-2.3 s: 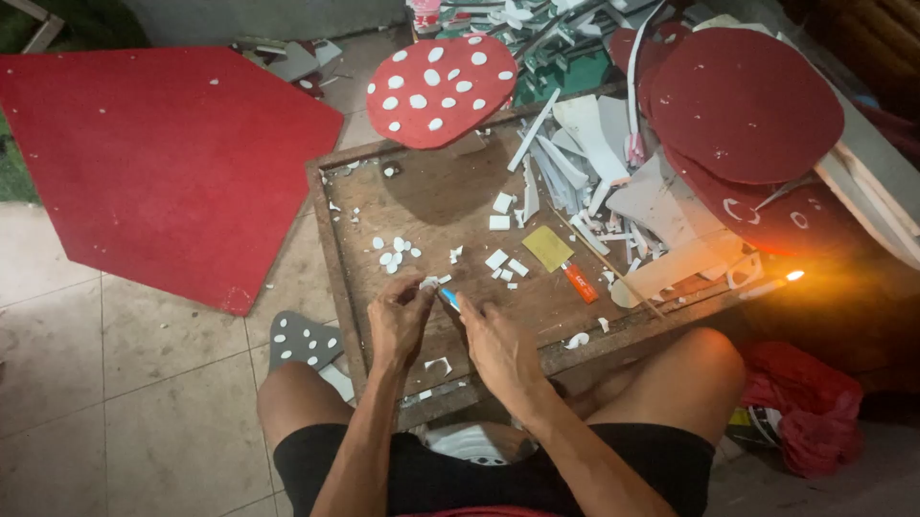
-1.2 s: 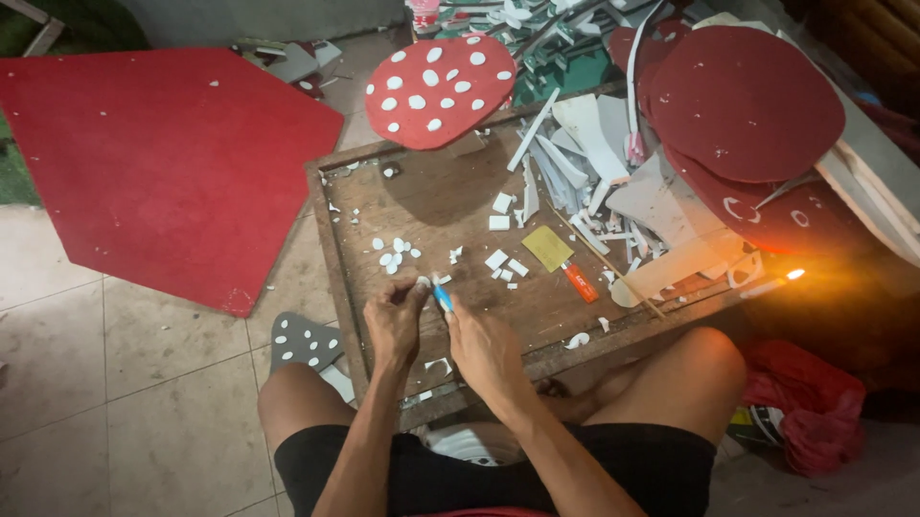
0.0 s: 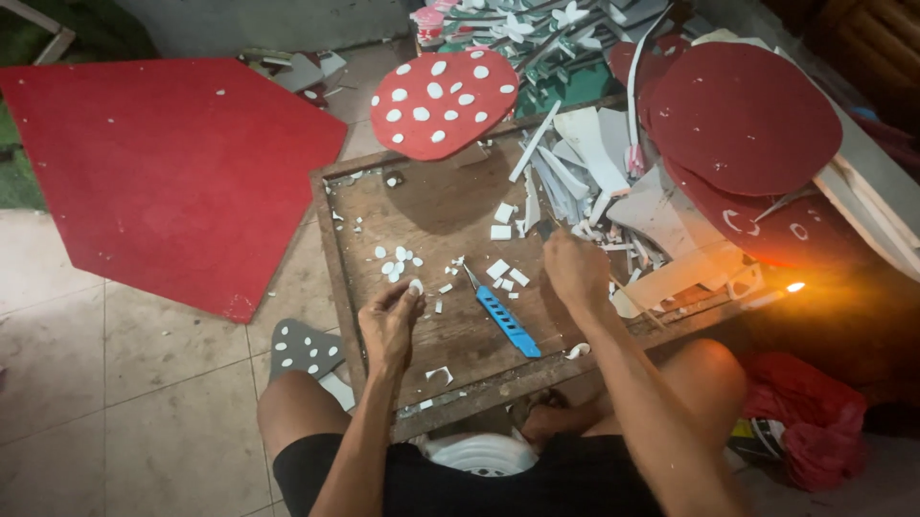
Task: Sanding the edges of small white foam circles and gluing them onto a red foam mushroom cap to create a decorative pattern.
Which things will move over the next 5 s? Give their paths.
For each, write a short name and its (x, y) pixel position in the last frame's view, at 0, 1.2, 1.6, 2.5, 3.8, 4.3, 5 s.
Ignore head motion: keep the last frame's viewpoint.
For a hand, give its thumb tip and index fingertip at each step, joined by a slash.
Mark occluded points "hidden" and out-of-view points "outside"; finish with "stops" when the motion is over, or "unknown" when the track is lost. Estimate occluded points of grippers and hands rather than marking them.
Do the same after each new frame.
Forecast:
yellow-backed sandpaper square: (546, 231) (476, 271) (476, 281) (471, 283) (464, 263) (459, 263) (475, 248)
small white foam circle: (415, 286) (472, 294) (467, 284) (452, 270) (456, 277) (447, 258) (433, 247)
left hand: (415, 290)/(411, 282) (473, 299)/(467, 291) (468, 288)/(461, 283) (450, 271)/(444, 266) (464, 281)/(456, 273) (456, 269)/(447, 259) (432, 252)/(426, 247)
right hand: (550, 243)/(559, 248) (469, 258)/(454, 242) (473, 288)/(457, 266) (470, 303)/(461, 271) (461, 273)/(446, 247) (456, 276)/(442, 254) (479, 260)/(467, 228)

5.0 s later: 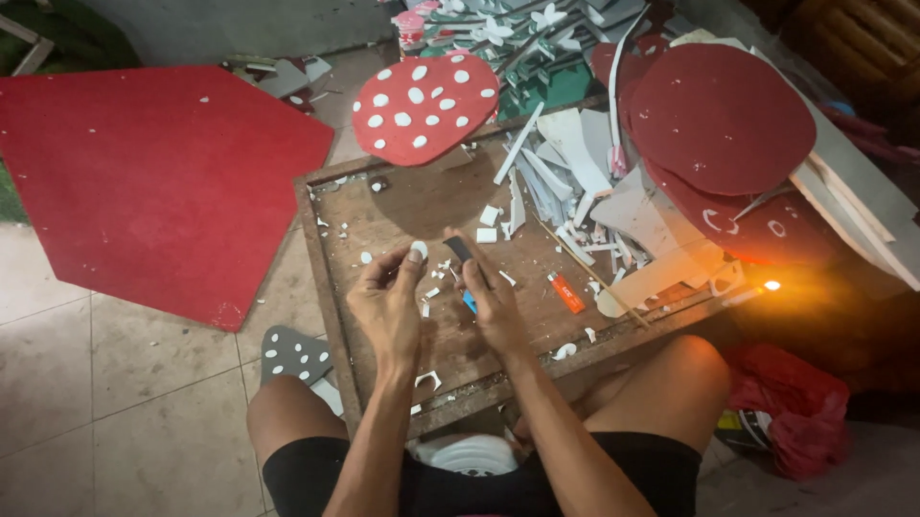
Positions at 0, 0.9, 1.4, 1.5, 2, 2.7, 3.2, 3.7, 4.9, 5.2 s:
blue utility knife: (471, 304) (471, 304) (471, 304) (471, 304) (471, 304) (471, 304) (485, 305) (483, 338) (499, 265) (526, 270)
yellow-backed sandpaper square: (459, 250) (446, 256) (446, 275) (444, 259) (442, 267) (498, 263) (531, 261) stops
small white foam circle: (418, 250) (430, 253) (424, 257) (431, 259) (434, 260) (386, 288) (359, 304) (351, 298) (423, 305) (475, 279)
C-shaped white foam scrap: (428, 378) (428, 378) (428, 378) (428, 378) (428, 378) (428, 378) (428, 378) (417, 348) hidden hidden
left hand: (417, 255)/(411, 251) (432, 261)/(418, 248) (424, 263)/(407, 250) (433, 266)/(420, 254) (436, 268)/(425, 257) (368, 274)/(361, 259) (356, 306)/(352, 294) (350, 300)/(347, 289) (421, 316)/(425, 298) (477, 291)/(485, 273)
right hand: (463, 262)/(451, 230) (446, 271)/(440, 236) (447, 292)/(440, 257) (443, 276)/(441, 236) (447, 286)/(443, 253) (514, 269)/(522, 252) (485, 319)/(496, 303) (501, 347)/(499, 351) (502, 284)/(510, 283) (521, 291)/(531, 283)

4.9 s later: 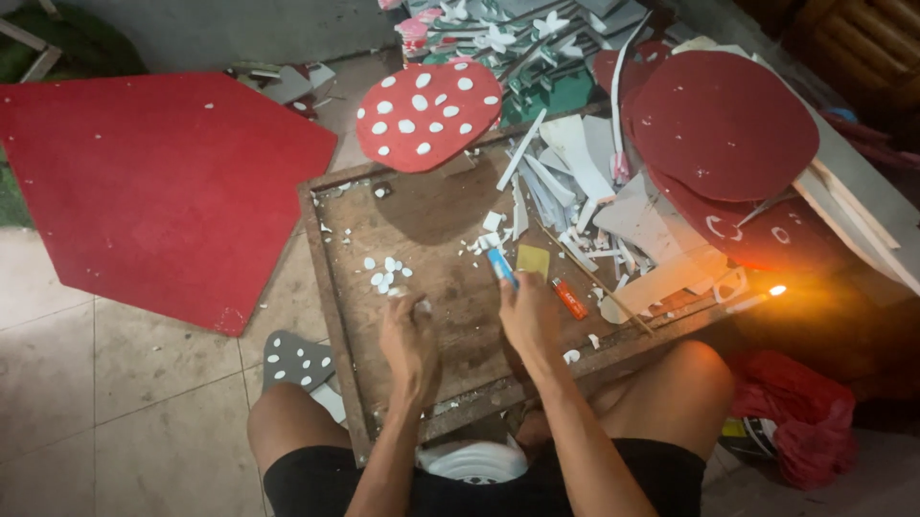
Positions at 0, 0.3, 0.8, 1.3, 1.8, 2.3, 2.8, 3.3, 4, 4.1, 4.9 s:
blue utility knife: (500, 266) (523, 271) (508, 279) (462, 318) (463, 323) (459, 329) (445, 334) stops
small white foam circle: (424, 306) (476, 280) (412, 292) (422, 296) stops
left hand: (422, 317)/(426, 299) (478, 292)/(486, 274) (413, 293)/(406, 287) (420, 307)/(418, 292) (425, 310)/(419, 296) (423, 307)/(418, 296) (419, 304)/(413, 295) (418, 304)/(415, 295) (421, 303)/(417, 296) stops
right hand: (503, 285)/(511, 284) (522, 292)/(532, 284) (492, 306)/(503, 292) (457, 341)/(460, 332) (460, 346)/(462, 326) (461, 353)/(457, 323) (455, 374)/(448, 320) (454, 370)/(447, 317) (461, 363)/(447, 319) (456, 360)/(443, 319) (456, 366)/(450, 325)

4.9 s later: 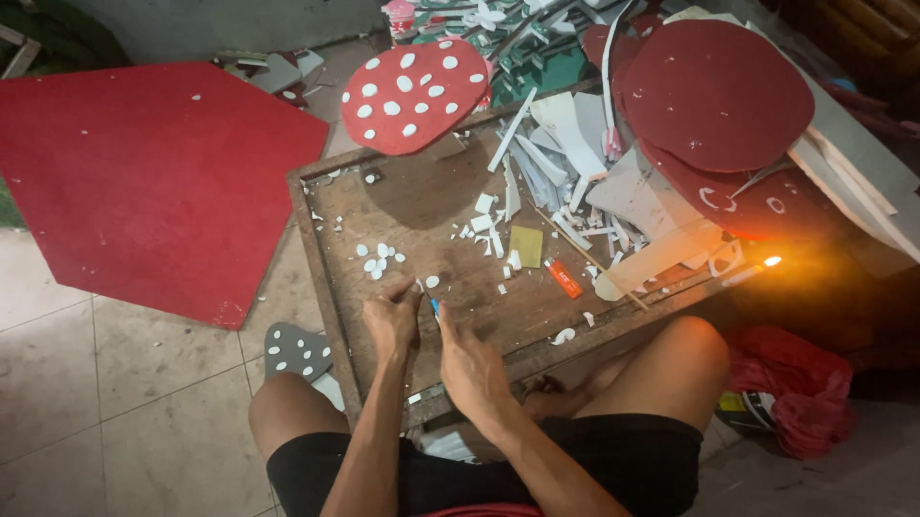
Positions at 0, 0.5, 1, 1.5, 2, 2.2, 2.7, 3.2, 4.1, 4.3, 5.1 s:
blue utility knife: (434, 306) (432, 306) (431, 305) (426, 298) (426, 296) (436, 311) (431, 303) (427, 301) (429, 303) (451, 332) (486, 288)
left hand: (418, 292)/(414, 283) (414, 287)/(409, 278) (412, 287)/(408, 277) (415, 285)/(413, 279) (413, 284)/(411, 277) (412, 290)/(410, 281) (413, 289)/(412, 279) (415, 287)/(413, 277) (412, 285)/(411, 277) (416, 290)/(404, 277) (356, 238)/(354, 223)
right hand: (451, 348)/(444, 307) (446, 355)/(442, 301) (442, 354)/(441, 300) (443, 343)/(436, 301) (443, 340)/(435, 299) (450, 350)/(449, 316) (450, 348)/(440, 305) (447, 351)/(437, 305) (443, 342)/(436, 305) (462, 368)/(460, 326) (493, 314)/(499, 287)

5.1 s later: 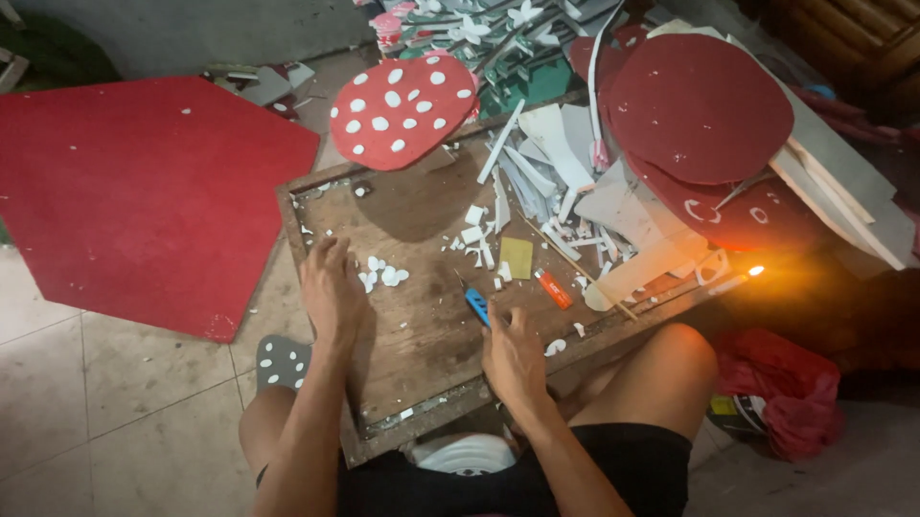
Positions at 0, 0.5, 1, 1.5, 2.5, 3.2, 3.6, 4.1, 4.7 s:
blue utility knife: (479, 306) (475, 307) (496, 317) (504, 324) (533, 303) (593, 263) stops
plain dark red foam disc: (700, 109) (700, 109) (700, 109) (700, 109) (700, 109) (700, 109) (711, 121) (699, 91) (529, 257)
thin white foam strip: hidden hidden hidden hidden hidden (570, 354) (577, 341) (595, 313) (713, 309)
left hand: (347, 258)/(346, 242) (386, 269)/(384, 259) (453, 316)/(451, 313) (525, 342)/(517, 314) (548, 338)/(539, 303) (577, 155)/(582, 146) (635, 139)/(621, 160) (616, 128)/(617, 131) (451, 319)/(443, 312)
right hand: (485, 332)/(492, 305) (473, 328)/(489, 301) (551, 292)/(558, 306) (607, 243)/(613, 235) (553, 224)/(553, 223) (579, 326)/(572, 327) (532, 366)/(526, 358) (600, 338)/(566, 338) (700, 329)/(680, 321)

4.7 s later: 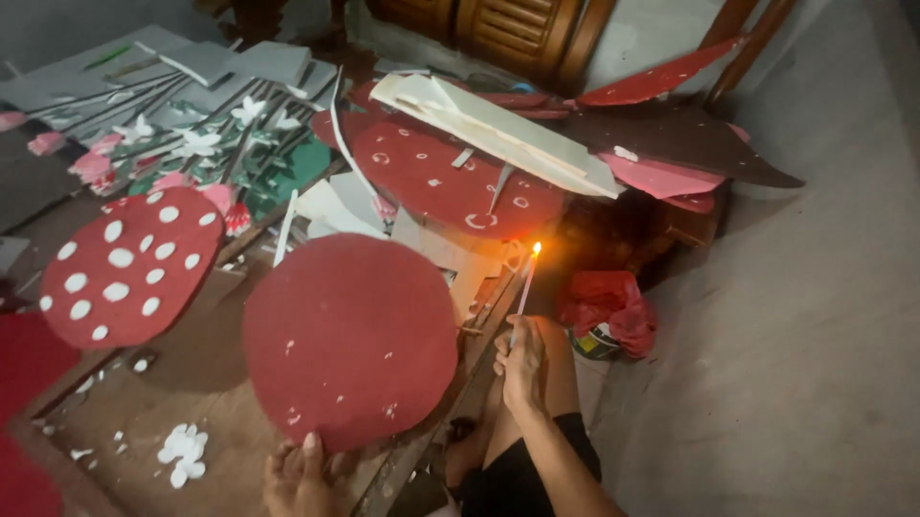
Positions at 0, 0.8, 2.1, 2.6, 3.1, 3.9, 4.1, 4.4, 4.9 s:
plain dark red foam disc: (351, 342) (324, 404) hidden (321, 420) (325, 426) stops
thin white foam strip: (523, 299) (532, 297) (531, 293) (534, 294) (535, 289) (534, 290) (536, 291) (487, 297) (307, 422)
left hand: (306, 446)/(296, 443) (241, 509)/(232, 504) unknown
right hand: (523, 321)/(507, 321) (534, 321)/(519, 320) (532, 322)/(518, 319) (534, 323)/(519, 323) (531, 320)/(522, 320) (531, 322)/(523, 325) (535, 321)/(526, 327) (493, 333)/(484, 332) (341, 436)/(333, 427)

